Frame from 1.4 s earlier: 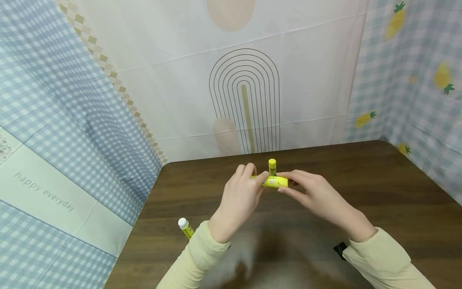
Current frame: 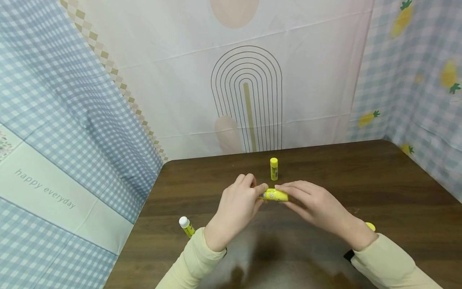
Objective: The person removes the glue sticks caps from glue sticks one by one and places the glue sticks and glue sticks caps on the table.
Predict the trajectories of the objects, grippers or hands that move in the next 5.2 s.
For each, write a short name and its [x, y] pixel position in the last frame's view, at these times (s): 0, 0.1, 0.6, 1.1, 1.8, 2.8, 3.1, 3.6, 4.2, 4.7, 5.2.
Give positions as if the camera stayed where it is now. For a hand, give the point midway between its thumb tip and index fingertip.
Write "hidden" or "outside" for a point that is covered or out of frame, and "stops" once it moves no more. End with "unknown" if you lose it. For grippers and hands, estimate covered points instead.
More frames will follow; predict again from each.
yellow glue stick: [269, 194] [269, 194] [269, 192] [270, 193] [270, 193] [269, 195] [269, 195] [269, 196] [267, 195] [267, 189] [266, 184]
yellow glue stick cap: [283, 196] [283, 196] [283, 193] [284, 195] [284, 195] [284, 197] [284, 196] [283, 197] [281, 196] [281, 189] [280, 183]
left hand: [267, 196] [266, 195] [263, 190] [264, 191] [264, 191] [263, 194] [263, 193] [262, 193] [261, 193] [262, 188] [262, 182]
right hand: [281, 196] [280, 195] [281, 196] [281, 195] [282, 195] [285, 198] [283, 195] [285, 198] [283, 198] [282, 189] [281, 184]

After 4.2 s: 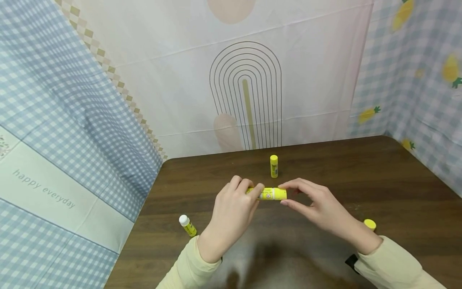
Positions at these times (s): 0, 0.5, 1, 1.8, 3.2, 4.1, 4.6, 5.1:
yellow glue stick: [266, 193] [267, 187] [266, 182] stops
yellow glue stick cap: [281, 194] [280, 187] [280, 181] stops
left hand: [260, 191] [261, 186] [261, 181] stops
right hand: [283, 196] [282, 187] [281, 182] [279, 180] [281, 180] stops

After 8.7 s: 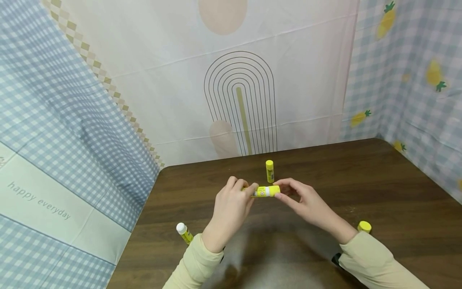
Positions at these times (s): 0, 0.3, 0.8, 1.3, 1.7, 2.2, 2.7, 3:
yellow glue stick cap: [275, 190] [276, 191] [277, 191] [279, 193] [283, 193] [310, 185] [344, 188] [348, 199]
right hand: [276, 191] [277, 191] [278, 192] [281, 193] [285, 193] [313, 185] [345, 188] [347, 198]

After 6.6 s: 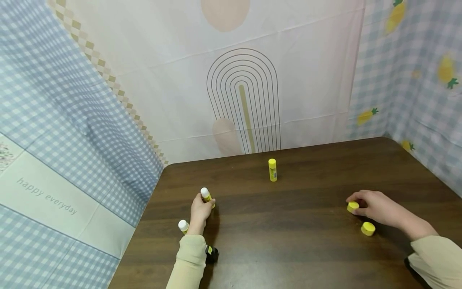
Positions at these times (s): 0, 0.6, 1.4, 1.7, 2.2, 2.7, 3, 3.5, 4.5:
slim yellow glue stick: [273, 170] [273, 170] [273, 170] [273, 170] [273, 170] [272, 171] [272, 170] [270, 172] [253, 181]
left hand: [213, 198] [211, 193] [240, 178] [252, 175] [267, 171] [276, 171] [278, 173] [276, 174] [259, 183]
right hand: [350, 207] [350, 207] [350, 208] [350, 208] [350, 208] [350, 209] [349, 209] [350, 208] [324, 191]

